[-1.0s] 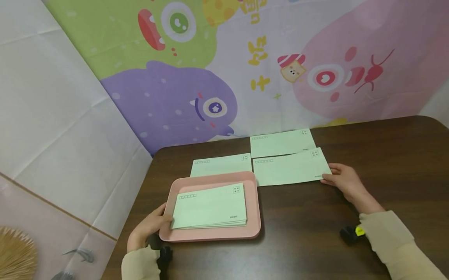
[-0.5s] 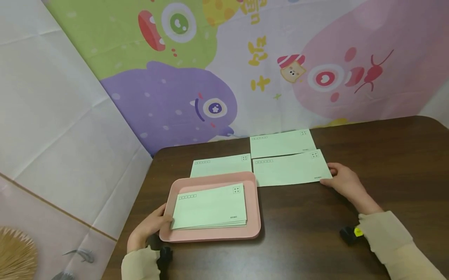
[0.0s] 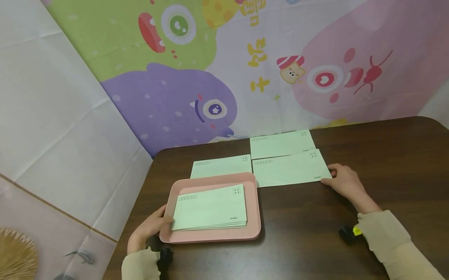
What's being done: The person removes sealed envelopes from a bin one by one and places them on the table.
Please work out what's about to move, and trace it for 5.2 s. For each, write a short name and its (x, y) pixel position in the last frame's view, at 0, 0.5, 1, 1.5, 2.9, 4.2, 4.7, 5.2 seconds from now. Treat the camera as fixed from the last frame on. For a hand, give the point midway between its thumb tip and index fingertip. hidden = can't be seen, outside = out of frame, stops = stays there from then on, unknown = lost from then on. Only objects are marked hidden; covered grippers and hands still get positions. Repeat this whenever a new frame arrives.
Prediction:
right hand: (317, 172) (318, 172) (312, 167) (286, 171) (240, 199) (234, 200) (234, 199) (235, 195)

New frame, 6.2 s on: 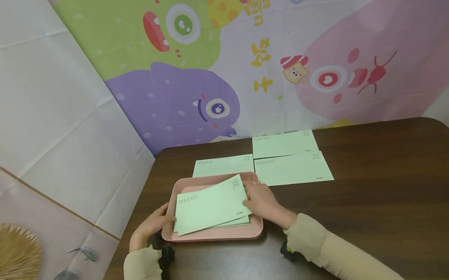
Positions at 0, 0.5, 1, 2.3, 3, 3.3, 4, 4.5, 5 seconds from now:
light green envelope: (211, 205) (212, 205) (213, 204) (226, 192) (243, 184) (249, 181) (271, 175) (286, 172) (295, 173)
right hand: (243, 196) (244, 195) (243, 188) (258, 180) (273, 176) (281, 174) (302, 173) (317, 172) (324, 173)

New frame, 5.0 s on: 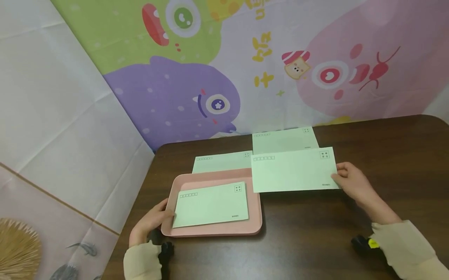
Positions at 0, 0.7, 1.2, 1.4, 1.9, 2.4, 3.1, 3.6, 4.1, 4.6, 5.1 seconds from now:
light green envelope: (295, 170) (307, 177) (302, 186) (303, 187) (303, 192) (302, 199) stops
right hand: (324, 170) (337, 175) (333, 181) (334, 182) (334, 187) (333, 195) stops

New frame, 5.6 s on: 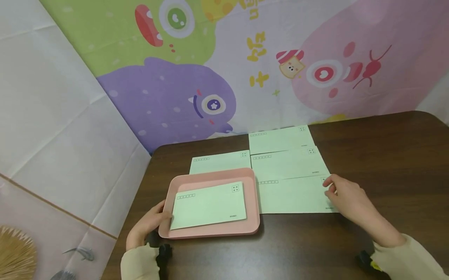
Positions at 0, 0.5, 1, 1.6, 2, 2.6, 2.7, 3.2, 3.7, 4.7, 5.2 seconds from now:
right hand: (317, 186) (274, 188) (246, 195) (235, 201) (234, 204) (232, 198) (232, 198) (232, 198) (233, 195) (239, 195) (243, 195)

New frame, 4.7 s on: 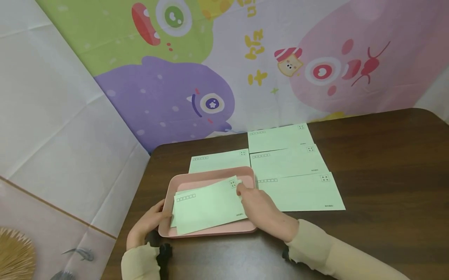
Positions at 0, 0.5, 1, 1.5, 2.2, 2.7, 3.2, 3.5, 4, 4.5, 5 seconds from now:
light green envelope: (209, 206) (216, 205) (222, 203) (229, 203) (245, 201) (260, 201) (275, 201) (287, 199) (308, 199) (320, 211) (311, 228)
right hand: (238, 194) (242, 194) (248, 192) (262, 192) (279, 182) (293, 187) (308, 189) (319, 190) (341, 189) (351, 197) (342, 214)

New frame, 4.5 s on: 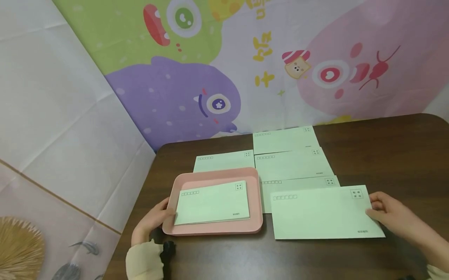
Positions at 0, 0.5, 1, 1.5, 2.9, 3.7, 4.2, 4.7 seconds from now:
light green envelope: (324, 214) (315, 230) (312, 234) (312, 235) (312, 226) stops
right hand: (356, 201) (347, 218) (345, 224) (345, 221) (281, 201) (239, 191) (236, 193) (234, 197)

